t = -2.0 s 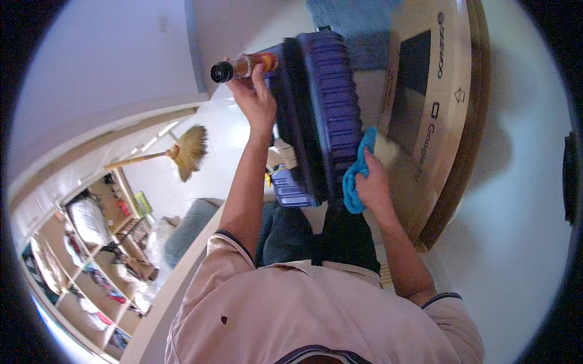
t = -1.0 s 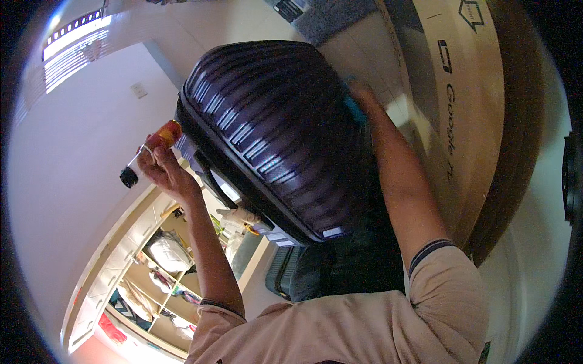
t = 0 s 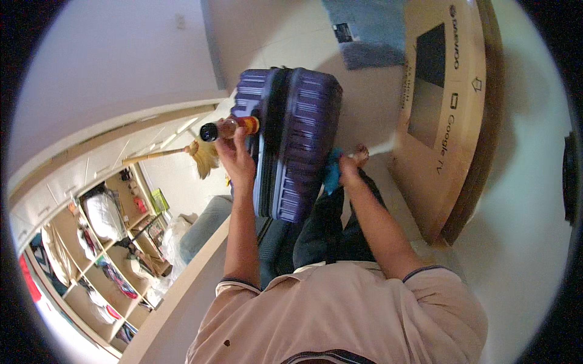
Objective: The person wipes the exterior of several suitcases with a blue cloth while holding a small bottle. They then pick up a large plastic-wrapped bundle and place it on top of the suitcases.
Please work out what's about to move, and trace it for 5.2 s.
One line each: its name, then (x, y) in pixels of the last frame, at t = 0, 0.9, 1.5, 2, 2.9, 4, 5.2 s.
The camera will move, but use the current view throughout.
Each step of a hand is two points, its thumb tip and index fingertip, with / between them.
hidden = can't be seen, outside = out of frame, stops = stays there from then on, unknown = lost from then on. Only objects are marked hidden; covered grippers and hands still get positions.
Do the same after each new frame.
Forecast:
purple ribbed suitcase: (284, 141) (284, 140) (284, 140) (261, 156) (265, 157) (264, 137) (264, 137)
blue cloth: (332, 171) (317, 94) (316, 94) (296, 84) (233, 78) (240, 205) (414, 114)
small bottle with black cap: (230, 128) (264, 195) (269, 198) (285, 238) (284, 261) (300, 264) (269, 298)
left hand: (239, 131)/(223, 120) (275, 197)/(254, 191) (282, 199)/(257, 197) (298, 238)/(277, 231) (290, 259)/(277, 258) (302, 260)/(292, 261) (272, 295)/(263, 296)
right hand: (339, 159)/(337, 153) (310, 104)/(312, 102) (314, 99)/(308, 97) (294, 84)/(285, 75) (258, 87)/(241, 82) (259, 201)/(253, 205) (361, 107)/(361, 94)

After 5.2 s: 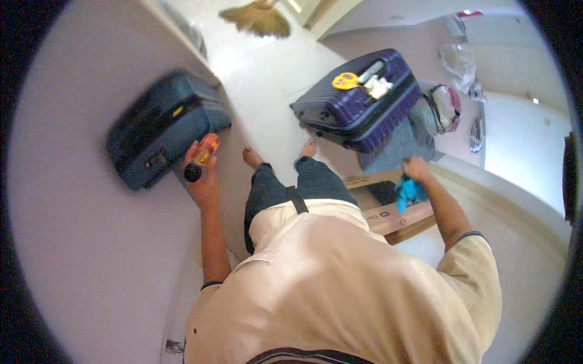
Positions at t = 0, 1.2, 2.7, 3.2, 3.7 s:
purple ribbed suitcase: (360, 102) (376, 101) outside hidden hidden
blue cloth: (410, 193) (386, 103) outside hidden hidden
small bottle with black cap: (202, 157) (272, 143) outside outside hidden
left hand: (213, 158)/(197, 145) (280, 141)/(262, 133) outside outside unknown
right hand: (404, 167)/(404, 164) (370, 98)/(374, 87) outside unknown

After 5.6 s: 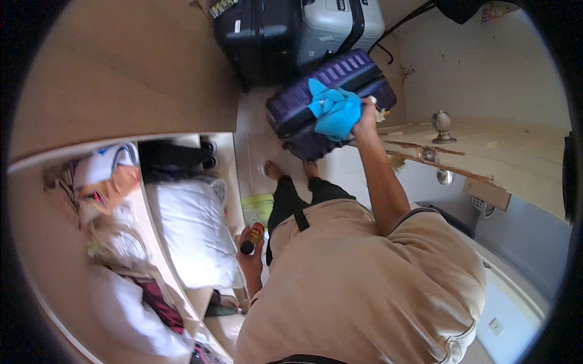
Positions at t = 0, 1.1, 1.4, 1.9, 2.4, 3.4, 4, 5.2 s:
purple ribbed suitcase: (328, 105) (396, 80) (402, 73) (405, 67) (410, 61) (411, 51) (409, 51) (442, 73)
blue cloth: (334, 111) (422, 70) (430, 65) (421, 72) (408, 73) (406, 54) (407, 50) (386, 222)
small bottle with black cap: (252, 238) (243, 162) (250, 146) (261, 129) (265, 126) (262, 129) (257, 131) (378, 187)
left hand: (262, 242)/(248, 231) (254, 168)/(245, 154) (260, 152)/(248, 138) (270, 137)/(262, 122) (273, 134)/(265, 120) (269, 137)/(263, 124) (265, 138)/(259, 127) (376, 203)/(383, 185)
right hand: (360, 98)/(352, 97) (428, 75)/(431, 80) (432, 68)/(435, 72) (432, 73)/(435, 77) (419, 60)/(435, 79) (416, 47)/(432, 73) (420, 45)/(433, 62) (387, 214)/(401, 194)

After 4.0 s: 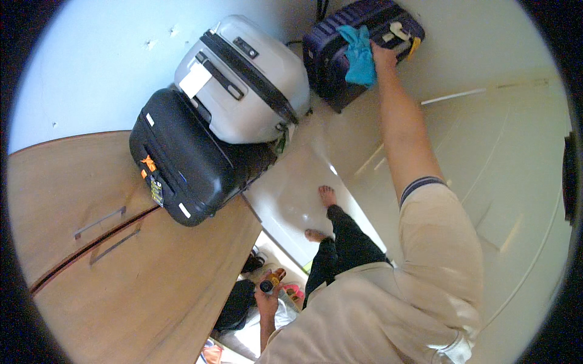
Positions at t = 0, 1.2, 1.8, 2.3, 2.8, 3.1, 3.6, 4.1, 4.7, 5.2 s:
purple ribbed suitcase: (360, 53) (420, 169) hidden hidden hidden hidden hidden hidden hidden hidden
blue cloth: (358, 56) (415, 292) (470, 280) (501, 225) (528, 175) (547, 145) (545, 141) (524, 163) (520, 206) (516, 224)
small bottle with black cap: (271, 280) (393, 282) (490, 251) (511, 212) (536, 171) (552, 139) (549, 153) (524, 192) (525, 186) (528, 161)
left hand: (281, 283)/(271, 273) (395, 294)/(398, 276) unknown
right hand: (367, 39)/(396, 45) (413, 288)/(421, 268) (477, 258)/(481, 250) (506, 220)/(506, 214) (533, 171)/(533, 168) (550, 140)/(550, 138) (548, 144)/(545, 149) (524, 175)/(519, 176) (521, 193)/(521, 202) (515, 216)/(515, 219)

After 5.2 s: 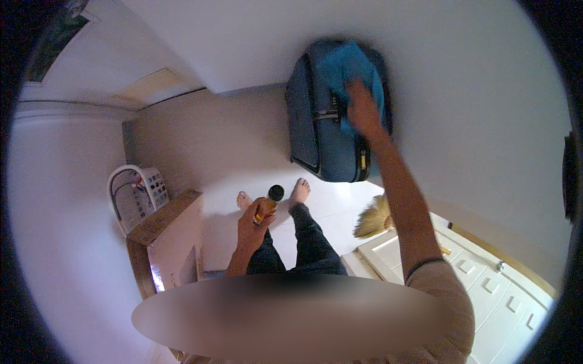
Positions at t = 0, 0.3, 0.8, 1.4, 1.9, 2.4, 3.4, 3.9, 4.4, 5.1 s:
teal hard-shell suitcase: (335, 114) (335, 114) (335, 114) (335, 114) (335, 114) (335, 114) (350, 251) (332, 311) (335, 327) (323, 309)
blue cloth: (350, 73) (380, 181) (379, 76) (346, 56) (296, 65) (338, 221) (352, 269) (331, 317) (357, 323) (282, 278)
small bottle with black cap: (268, 205) (248, 197) (256, 214) (233, 229) (218, 245) (197, 230) (252, 286) (316, 314) (310, 320) (295, 244)
left hand: (274, 216)/(262, 200) (256, 208)/(240, 191) (263, 224)/(247, 209) (241, 235)/(226, 224) (227, 251)/(213, 242) (207, 239)/(193, 225) (251, 295)/(248, 280) (304, 320)/(322, 311) (296, 328)/(309, 318) (285, 255)/(301, 234)
right hand: (353, 103)/(347, 87) (381, 183)/(385, 168) (381, 99)/(377, 84) (325, 65)/(328, 60) (293, 97)/(296, 96) (340, 197)/(343, 193) (362, 263)/(368, 253) (345, 314)/(351, 308) (363, 328)/(369, 324) (295, 284)/(296, 275)

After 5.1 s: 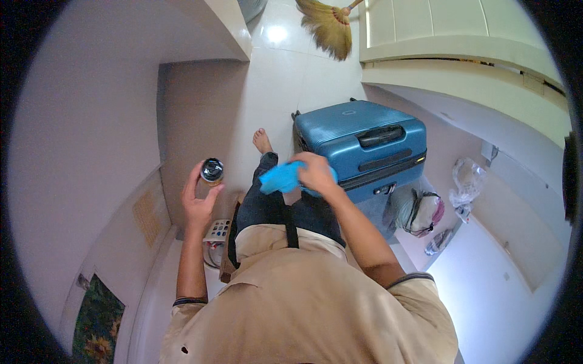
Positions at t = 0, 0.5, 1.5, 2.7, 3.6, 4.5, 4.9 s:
teal hard-shell suitcase: (364, 150) (361, 149) (376, 189) outside hidden hidden outside
blue cloth: (290, 177) (368, 169) (382, 223) outside hidden hidden outside
small bottle with black cap: (212, 173) (201, 140) (278, 195) outside hidden hidden hidden
left hand: (221, 186)/(203, 165) (209, 159)/(192, 134) (279, 214)/(266, 190) outside unknown
right hand: (305, 167)/(297, 160) (383, 154)/(387, 166) (378, 208)/(383, 199) outside unknown

